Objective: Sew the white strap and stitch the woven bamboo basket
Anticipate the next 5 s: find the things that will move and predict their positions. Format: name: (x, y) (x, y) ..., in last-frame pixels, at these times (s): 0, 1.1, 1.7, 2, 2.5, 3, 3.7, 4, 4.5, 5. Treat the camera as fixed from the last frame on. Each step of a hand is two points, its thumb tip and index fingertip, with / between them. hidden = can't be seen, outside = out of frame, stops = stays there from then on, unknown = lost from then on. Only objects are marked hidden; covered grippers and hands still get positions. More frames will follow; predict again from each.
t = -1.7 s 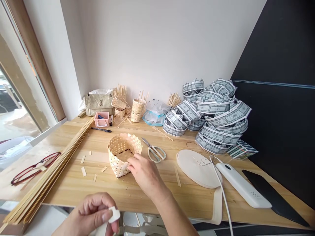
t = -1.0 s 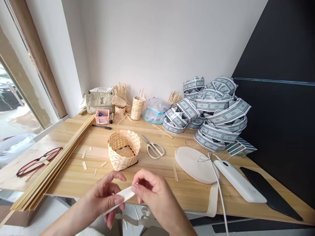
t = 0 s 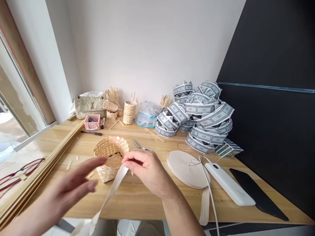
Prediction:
white fabric strap: (111, 193) (122, 161) (115, 161) (110, 161) (111, 158) (117, 156) (115, 161) stops
left hand: (96, 182)/(98, 162) (120, 167)/(121, 164) (106, 165)/(108, 166) (101, 166)/(106, 160) (101, 163)/(105, 161) (105, 165)/(112, 165) (104, 169)/(111, 169) (104, 170)/(110, 170) (103, 168)/(110, 169) (110, 163)/(106, 172)
right hand: (125, 161)/(123, 168) (130, 148)/(125, 152) (125, 155)/(121, 159) (121, 157)/(114, 159) (120, 153)/(116, 155) (125, 150)/(118, 149) (123, 155)/(116, 157) stops

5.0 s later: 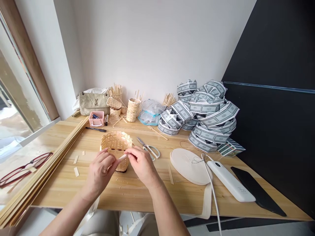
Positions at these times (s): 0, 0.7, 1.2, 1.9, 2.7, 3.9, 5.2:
white fabric strap: (122, 158) (124, 155) (126, 156) (123, 156) (123, 157) (97, 194) (118, 158)
left hand: (118, 158)/(115, 167) (121, 156)/(123, 156) (120, 157)/(122, 159) (119, 156)/(120, 160) (119, 157)/(120, 161) (115, 156)/(115, 158) (119, 157)/(118, 160)
right hand: (131, 154)/(122, 154) (131, 152)/(123, 151) (134, 154)/(124, 153) (131, 153)/(122, 153) (131, 154)/(121, 152) (121, 156)/(119, 158) (125, 155)/(123, 156)

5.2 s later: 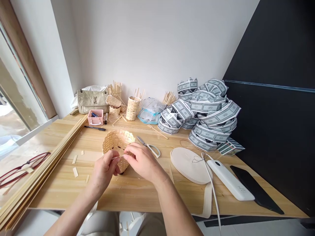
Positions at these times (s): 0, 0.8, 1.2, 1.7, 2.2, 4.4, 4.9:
woven bamboo basket: (119, 147) (118, 146) (120, 146) (119, 146) (121, 147) (103, 144) (102, 145)
white fabric strap: (118, 158) (119, 156) (120, 157) (121, 156) (122, 156) (66, 177) (67, 175)
needle with dark thread: (197, 159) (197, 159) (197, 159) (197, 159) (197, 159) hidden (122, 189)
left hand: (119, 157)/(118, 160) (119, 157)/(123, 159) (119, 157)/(121, 161) (119, 158)/(123, 159) (123, 158)/(120, 159) (92, 182)/(100, 174) (92, 180)/(101, 174)
right hand: (126, 155)/(124, 157) (126, 156)/(124, 157) (126, 155)/(123, 159) (126, 155)/(124, 160) (143, 147)/(140, 145) unknown

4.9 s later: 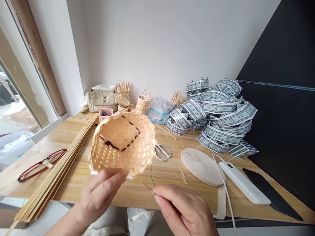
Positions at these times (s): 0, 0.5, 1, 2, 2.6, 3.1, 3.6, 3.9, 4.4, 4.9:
woven bamboo basket: (124, 144) (130, 149) (132, 153) (132, 152) (126, 144) (128, 143) (127, 143) (126, 143) (125, 144) (129, 148)
white fabric strap: (94, 172) (127, 164) (128, 165) (125, 157) (128, 161) (137, 165) (136, 166) (135, 166) (134, 166) (137, 171)
needle with dark thread: (149, 188) (132, 156) (132, 159) (131, 160) (133, 164) (138, 172) (136, 172) (135, 171) (133, 174) (137, 173)
left hand: (116, 178)/(127, 173) (132, 165)/(132, 168) (135, 165)/(133, 169) (131, 157)/(127, 160) (127, 162)/(129, 164) (133, 166)/(135, 168) (131, 167)/(134, 167) (129, 168)/(133, 167) (128, 167)/(132, 167) (132, 171)/(135, 171)
right hand: (159, 195)/(152, 199) (138, 162)/(131, 163) (138, 164)/(134, 168) (142, 172)/(130, 162) (144, 174)/(131, 166) (144, 174)/(134, 176) (140, 173)/(131, 173) (139, 173)/(130, 173) (138, 175)/(129, 176) (139, 174)/(132, 182)

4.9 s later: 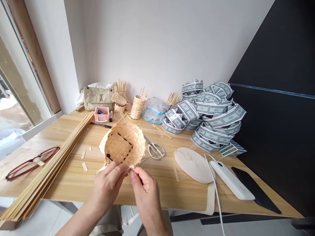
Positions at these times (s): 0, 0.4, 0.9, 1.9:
white fabric strap: (130, 168) (131, 169) (106, 171) (122, 161)
needle with dark thread: (130, 170) (130, 171) (131, 167) (272, 130)
left hand: (125, 168)/(129, 168) (125, 169)/(129, 170) (127, 173)/(133, 171) (119, 162)/(120, 165)
right hand: (132, 171)/(125, 179) (131, 171)/(125, 181) (137, 165)/(137, 177) (231, 139)/(229, 142)

